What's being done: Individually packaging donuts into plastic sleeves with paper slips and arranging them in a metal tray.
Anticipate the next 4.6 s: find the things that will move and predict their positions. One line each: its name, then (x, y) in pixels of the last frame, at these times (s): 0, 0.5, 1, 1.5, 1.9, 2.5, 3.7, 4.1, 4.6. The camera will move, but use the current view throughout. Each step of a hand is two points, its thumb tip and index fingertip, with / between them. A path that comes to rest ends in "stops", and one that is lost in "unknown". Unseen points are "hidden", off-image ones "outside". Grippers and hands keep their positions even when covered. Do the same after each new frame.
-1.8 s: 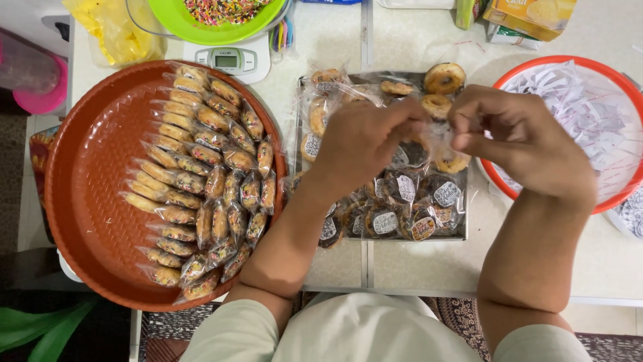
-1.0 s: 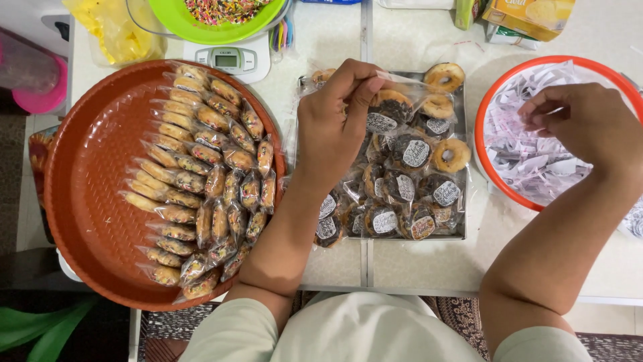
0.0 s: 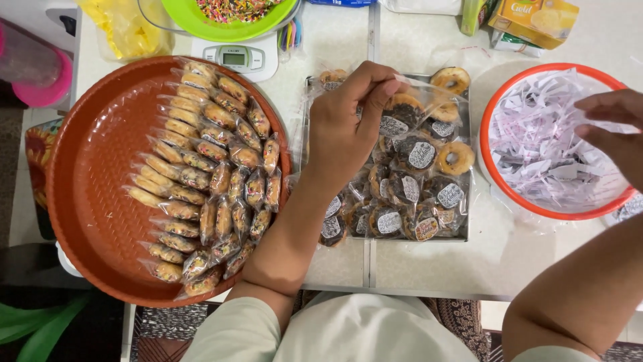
chocolate-topped donut in clear labeled sleeve: (400, 114) (401, 115) (405, 111) (401, 109) (416, 103) (413, 97) (416, 89) stops
left hand: (395, 90)/(400, 83) (398, 90)/(402, 85) (397, 87)/(402, 82) (383, 83)/(390, 71) (392, 85)/(388, 79) (391, 87)/(391, 84) (394, 89)/(398, 81) (393, 91)/(393, 87) (396, 88)/(389, 98)

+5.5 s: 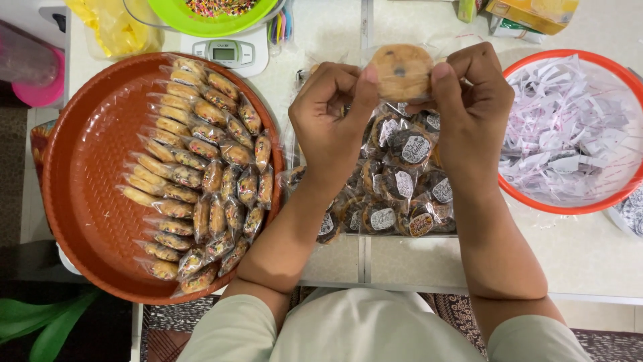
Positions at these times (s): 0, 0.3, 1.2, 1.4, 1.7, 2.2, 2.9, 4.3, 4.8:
chocolate-topped donut in clear labeled sleeve: (401, 72) (400, 72) (398, 87) (397, 91) (403, 108) (392, 151) stops
chocolate-topped donut in clear labeled sleeve: hidden hidden hidden hidden (445, 73) (442, 70) (434, 94) (412, 125) (413, 119)
left hand: (374, 77)/(369, 102) (369, 78)/(361, 106) (410, 105)/(400, 66) (411, 114)/(403, 74) (393, 122)/(409, 92) (415, 169)/(403, 141) (393, 122)/(394, 117) (404, 95)/(395, 101) (416, 106)/(410, 90)
right hand: (441, 62)/(439, 89) (439, 67)/(440, 96) (431, 88)/(455, 93) (443, 77)/(464, 65) (484, 54)/(470, 45) (441, 80)/(429, 79) (447, 67)/(458, 66) (439, 105)/(464, 56) (416, 96)/(420, 69)

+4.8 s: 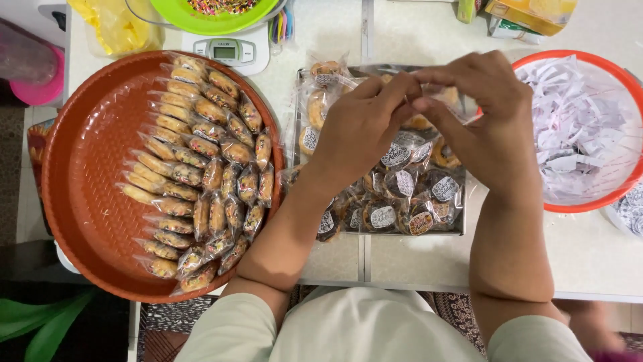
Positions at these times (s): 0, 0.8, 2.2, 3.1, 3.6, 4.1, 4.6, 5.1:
chocolate-topped donut in clear labeled sleeve: (414, 119) (410, 125) (390, 102) (393, 105) (393, 107) (402, 111) (389, 96) (389, 92)
left hand: (416, 106)/(410, 90) (412, 102)/(402, 100) (374, 76)/(363, 79) (381, 80)/(368, 84) (382, 82)/(369, 85) (387, 83)/(378, 84) (370, 72)/(365, 64) (372, 71)/(374, 74)
right hand: (417, 96)/(421, 69) (411, 111)/(426, 106) (544, 102)/(555, 104) (571, 115)/(569, 99) (563, 128)/(579, 109) (494, 91)/(495, 72) (416, 83)/(419, 76) (420, 73)/(426, 74)

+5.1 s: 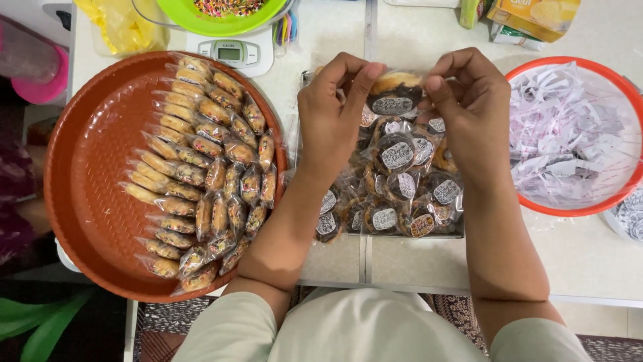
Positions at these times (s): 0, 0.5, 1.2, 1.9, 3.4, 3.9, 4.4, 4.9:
chocolate-topped donut in clear labeled sleeve: (395, 94) (396, 87) (403, 86) (403, 78) (409, 78) (410, 72) (409, 68) (432, 107)
left hand: (378, 73)/(380, 76) (376, 73)/(378, 76) (374, 75)/(383, 72) (379, 77)/(381, 84) (386, 80)/(379, 94) (380, 80)/(379, 95) (376, 79)/(368, 88) (422, 117)/(436, 97)
right hand: (425, 76)/(430, 76) (425, 74)/(427, 76) (432, 78)/(440, 80) (434, 73)/(435, 88) (447, 77)/(445, 86) (453, 73)/(446, 89) (442, 76)/(447, 100) (471, 89)/(440, 73)

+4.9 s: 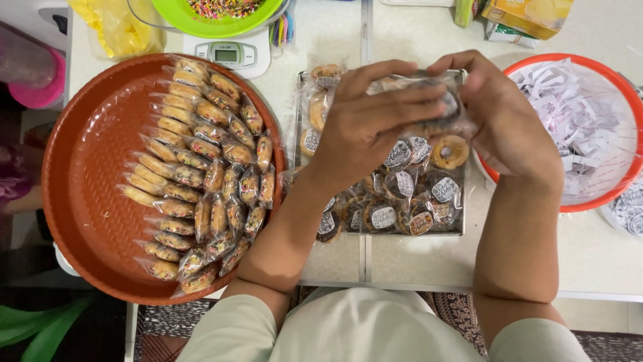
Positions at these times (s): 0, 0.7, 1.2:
chocolate-topped donut in clear labeled sleeve: (427, 106) (359, 100) hidden
left hand: (418, 115)/(431, 95) (378, 125)/(378, 123) (382, 141)/(364, 150)
right hand: (465, 86)/(435, 72) (432, 111)/(445, 97) (415, 109)/(386, 92)

